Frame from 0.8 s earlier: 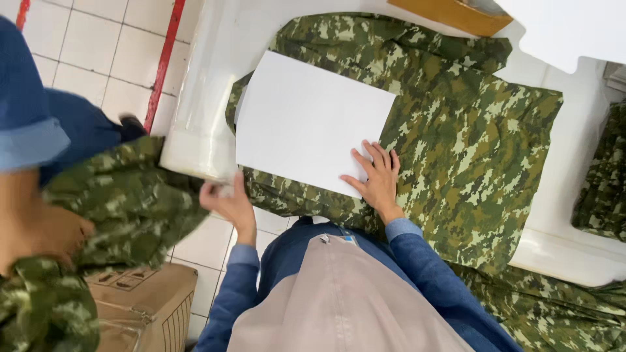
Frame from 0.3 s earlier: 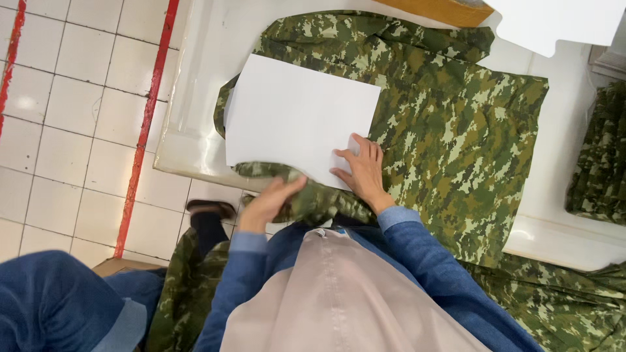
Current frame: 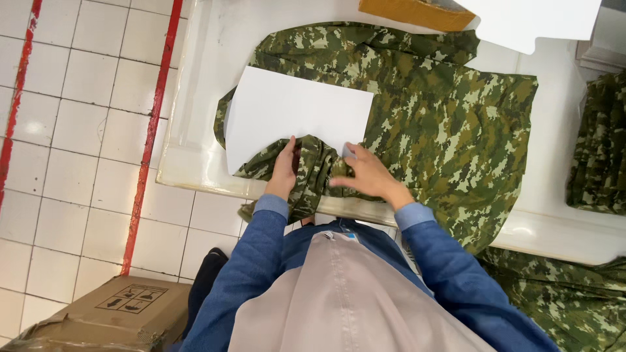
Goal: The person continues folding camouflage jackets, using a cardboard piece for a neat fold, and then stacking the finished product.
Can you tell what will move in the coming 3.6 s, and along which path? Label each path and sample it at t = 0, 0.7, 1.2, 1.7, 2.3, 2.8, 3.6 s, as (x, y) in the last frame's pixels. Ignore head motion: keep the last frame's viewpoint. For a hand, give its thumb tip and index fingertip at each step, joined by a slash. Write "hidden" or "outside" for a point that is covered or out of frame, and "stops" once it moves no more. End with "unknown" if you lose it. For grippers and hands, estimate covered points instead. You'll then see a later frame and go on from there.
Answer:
green camouflage jacket: (386, 132) (384, 127) (391, 120) (388, 117) (375, 111) (369, 117) (379, 121)
left hand: (296, 140)/(295, 145) (306, 133)/(284, 92) (276, 133)/(263, 135) (276, 129)/(266, 131) (271, 131)/(273, 133) (273, 132)/(284, 126) (278, 141)/(298, 118)
right hand: (331, 177)/(342, 167) (349, 155)/(347, 151) (442, 216)/(454, 199) (460, 160)/(477, 149) (439, 89)/(445, 82) (448, 86)/(440, 76) (419, 62)/(415, 60)

